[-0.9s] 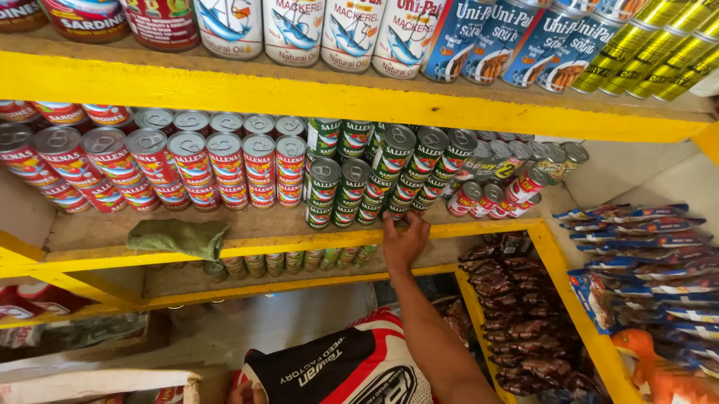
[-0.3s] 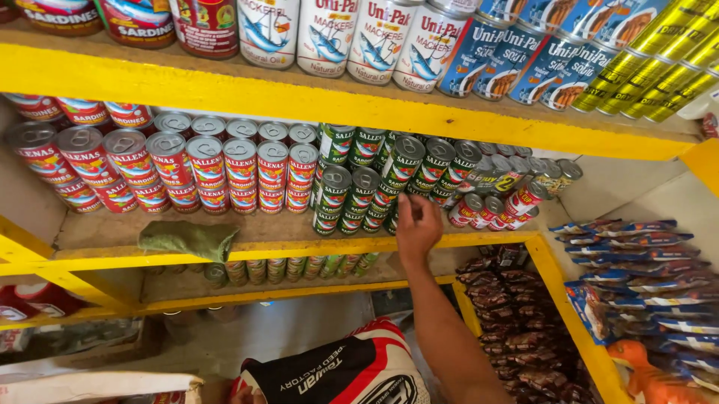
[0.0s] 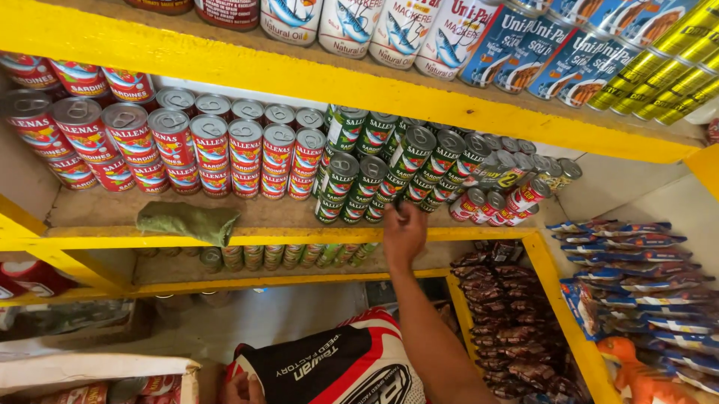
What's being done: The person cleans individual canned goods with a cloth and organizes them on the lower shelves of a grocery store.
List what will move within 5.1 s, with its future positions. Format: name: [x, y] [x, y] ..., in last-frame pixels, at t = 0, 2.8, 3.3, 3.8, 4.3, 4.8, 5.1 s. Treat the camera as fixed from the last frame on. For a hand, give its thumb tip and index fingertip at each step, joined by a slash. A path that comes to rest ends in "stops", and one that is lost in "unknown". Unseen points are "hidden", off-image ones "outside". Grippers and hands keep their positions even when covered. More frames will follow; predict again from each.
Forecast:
left hand: [253, 368]/[244, 369] [275, 364]/[269, 364] [384, 232]/[367, 217] [412, 182]/[381, 160] [410, 180]/[384, 159] [409, 184]/[380, 157] [410, 180]/[387, 152]
right hand: [389, 205]/[404, 202] [372, 218]/[397, 216] [421, 166]/[443, 135] [408, 155]/[418, 114] stops

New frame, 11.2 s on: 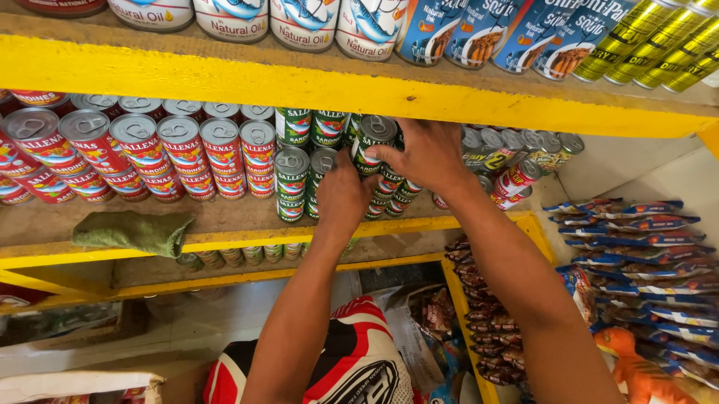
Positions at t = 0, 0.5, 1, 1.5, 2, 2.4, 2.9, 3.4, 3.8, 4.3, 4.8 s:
green Sallenas sardine can: [291, 174] [291, 174] [291, 174] [291, 174] [291, 174] [291, 174] [291, 170] [289, 173] [273, 174] [295, 176] [295, 178]
left hand: [380, 178]/[348, 153] [379, 181]/[344, 145] [293, 305]/[275, 294] [260, 397]/[251, 392] [257, 382]/[251, 376] [291, 225]/[265, 197] [298, 212]/[280, 182] [301, 214]/[283, 187] [301, 204]/[273, 178] [306, 200]/[284, 175] [307, 203]/[283, 175]
right hand: [369, 155]/[385, 102] [367, 158]/[384, 97] [411, 222]/[416, 218] [335, 316]/[343, 302] [314, 222]/[328, 217] [343, 270]/[348, 267] [371, 325]/[378, 321] stops

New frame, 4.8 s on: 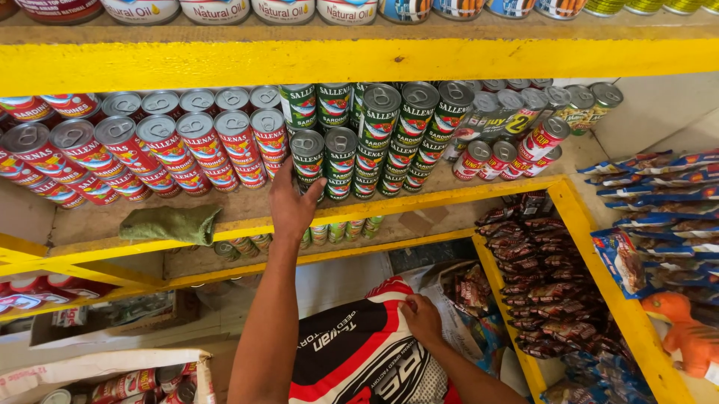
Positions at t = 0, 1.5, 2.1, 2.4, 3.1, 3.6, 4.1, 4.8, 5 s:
green cloth: [171, 223] [171, 223] [171, 223] [485, 158] [476, 370] [468, 371] [416, 343] [335, 365] [338, 327]
green Sallenas sardine can: hidden hidden hidden hidden [164, 205] [184, 228] [380, 368] [311, 381] outside
green Sallenas sardine can: [308, 157] [264, 273] stops
left hand: [323, 182]/[297, 156] outside [153, 349]/[142, 340] [170, 259]/[160, 255] [185, 223]/[165, 210] [174, 238]/[185, 230] [367, 374]/[383, 347] [304, 403]/[304, 369] outside/[330, 393]
right hand: [399, 303]/[407, 299] [346, 279]/[351, 258] [371, 164]/[391, 114] [501, 182]/[517, 151] [490, 376]/[488, 364] [476, 389]/[477, 370] outside/[437, 385] outside outside/[337, 372]

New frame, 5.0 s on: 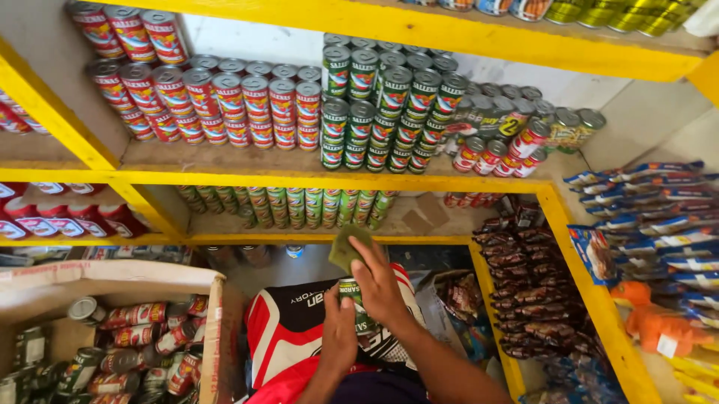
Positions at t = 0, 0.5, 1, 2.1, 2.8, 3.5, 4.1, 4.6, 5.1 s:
green cloth: [349, 248] [346, 271] [343, 290] [356, 302] [331, 290] [348, 258] [357, 297] [350, 276] [372, 266]
green Sallenas sardine can: [356, 305] [342, 305] [327, 282] [334, 312] [323, 300] [345, 293] [338, 294] [330, 282] [343, 295]
left hand: [342, 297]/[342, 280] [325, 292]/[325, 276] [323, 289]/[317, 271] [312, 292]/[324, 291] [299, 282]/[329, 269] [310, 268]/[331, 260] [308, 273]/[325, 261] [303, 261]/[327, 249] [313, 274]/[345, 264]
right hand: [354, 268]/[353, 242] [349, 298]/[348, 263] [349, 316]/[347, 280] [353, 312]/[355, 287] [335, 303]/[335, 269] [351, 255]/[344, 228] [353, 304]/[360, 265] [349, 290]/[353, 251] [396, 234]/[359, 228]

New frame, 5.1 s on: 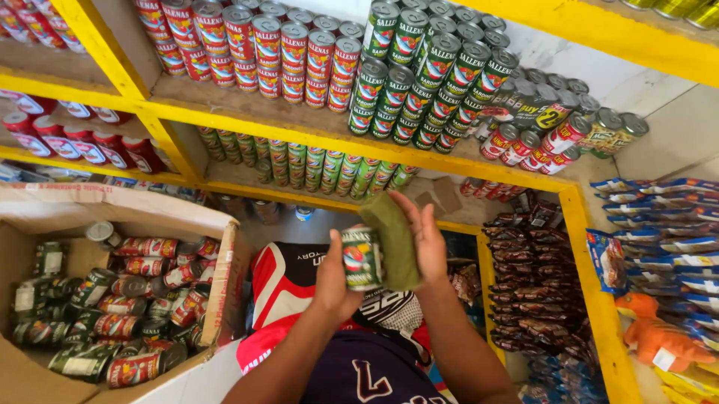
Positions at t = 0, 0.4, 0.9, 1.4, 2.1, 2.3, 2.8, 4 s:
green cloth: [392, 238] [389, 247] [399, 241] [386, 243] [379, 268] [384, 263] [378, 267] [383, 229]
green Sallenas sardine can: [361, 258] [362, 256] [380, 261] [380, 270] [367, 247] [367, 250] [365, 246] [371, 252]
left hand: [336, 232]/[368, 229] [346, 234]/[355, 221] [390, 257]/[380, 230] [388, 266]/[376, 239] [358, 229]/[360, 213] [350, 229]/[365, 220] [362, 240]/[365, 219] [350, 235]/[368, 225]
right hand: [426, 209]/[389, 196] [400, 236]/[385, 217] [427, 229]/[399, 217] [408, 232]/[386, 219] [393, 263]/[398, 226] [381, 272]/[394, 224] [381, 270]/[395, 213] [395, 218]/[387, 174]

